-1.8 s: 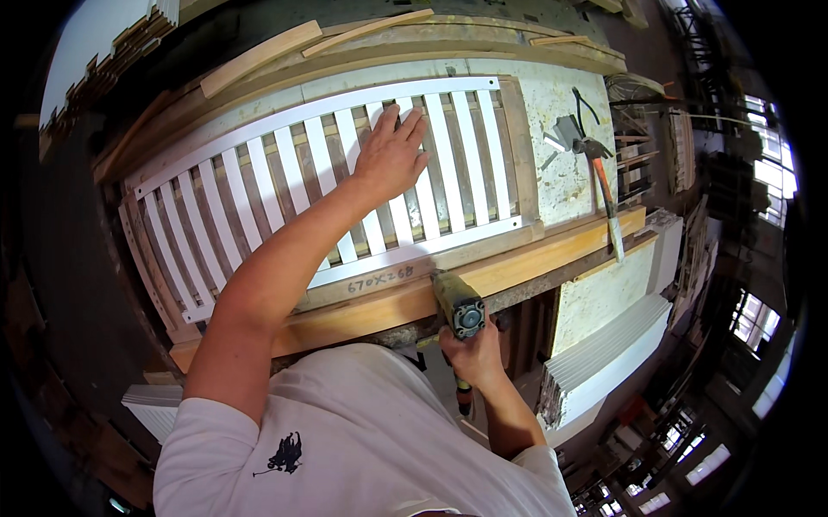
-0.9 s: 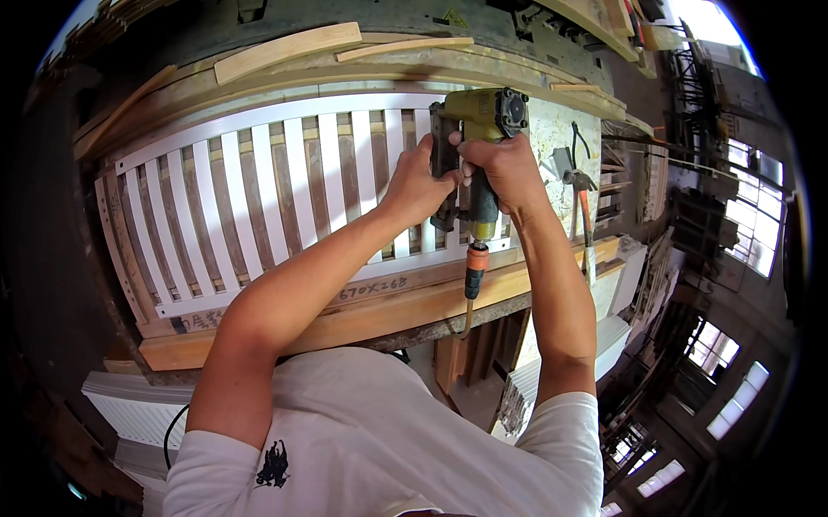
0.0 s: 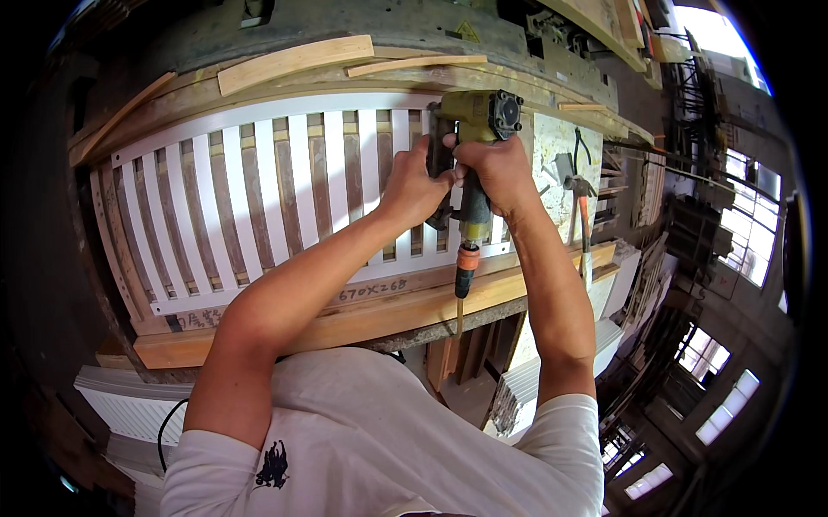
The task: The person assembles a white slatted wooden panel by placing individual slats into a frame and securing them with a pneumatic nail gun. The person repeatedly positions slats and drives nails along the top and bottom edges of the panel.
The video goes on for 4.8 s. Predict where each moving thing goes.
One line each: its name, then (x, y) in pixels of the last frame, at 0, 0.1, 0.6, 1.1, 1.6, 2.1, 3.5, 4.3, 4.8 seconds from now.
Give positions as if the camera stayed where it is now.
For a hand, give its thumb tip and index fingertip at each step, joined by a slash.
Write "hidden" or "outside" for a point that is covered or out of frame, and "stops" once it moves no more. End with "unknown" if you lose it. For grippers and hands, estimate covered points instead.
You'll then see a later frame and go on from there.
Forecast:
olive green pneumatic nail gun: (471, 142) (464, 143) (449, 137) (426, 136) (419, 135) (391, 135) (346, 131) (342, 133) (311, 130)
left hand: (456, 172)/(445, 153) (450, 172)/(438, 154) (436, 171)/(426, 151) (413, 173)/(406, 148) (407, 171)/(396, 154) (381, 173)/(374, 146) (342, 170)/(332, 147) (343, 169)/(333, 154) (315, 168)/(307, 151)
right hand: (454, 145)/(454, 147) (447, 148)/(443, 146) (431, 151)/(425, 142) (409, 150)/(404, 142) (400, 152)/(392, 143) (368, 153)/(363, 145) (319, 152)/(315, 143) (314, 146)/(318, 154) (283, 151)/(284, 152)

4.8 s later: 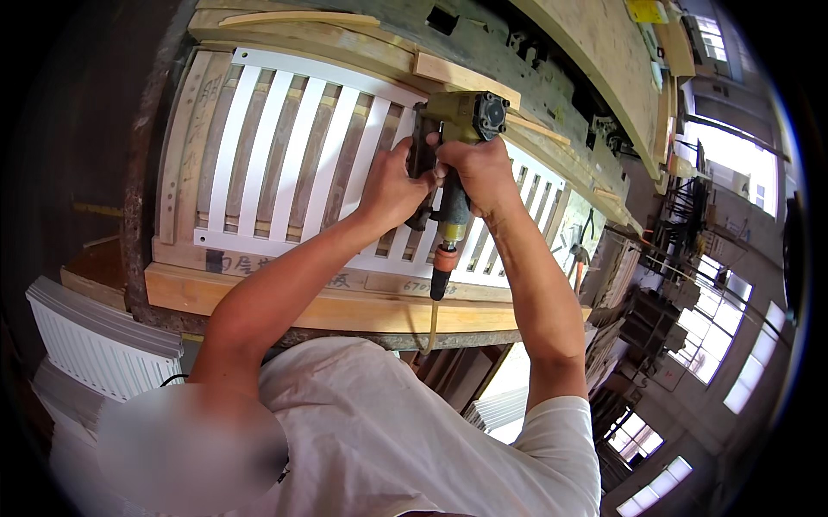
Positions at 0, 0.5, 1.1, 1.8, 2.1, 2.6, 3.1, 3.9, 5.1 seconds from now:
olive green pneumatic nail gun: (455, 140) (455, 139) (432, 123) (405, 109) (378, 97) (371, 93) (370, 93) (334, 80) (306, 64)
left hand: (435, 170)/(430, 152) (433, 169)/(426, 151) (412, 162)/(408, 143) (394, 151)/(385, 125) (373, 141)/(362, 117) (365, 137)/(356, 115) (368, 134)/(351, 115) (339, 119)/(323, 99) (317, 109)/(303, 89)
right hand: (439, 145)/(435, 146) (435, 141)/(434, 144) (408, 128)/(410, 136) (384, 125)/(379, 115) (356, 111)/(355, 112) (346, 112)/(344, 103) (345, 107)/(345, 103) (310, 94)/(312, 97) (282, 82)/(287, 84)

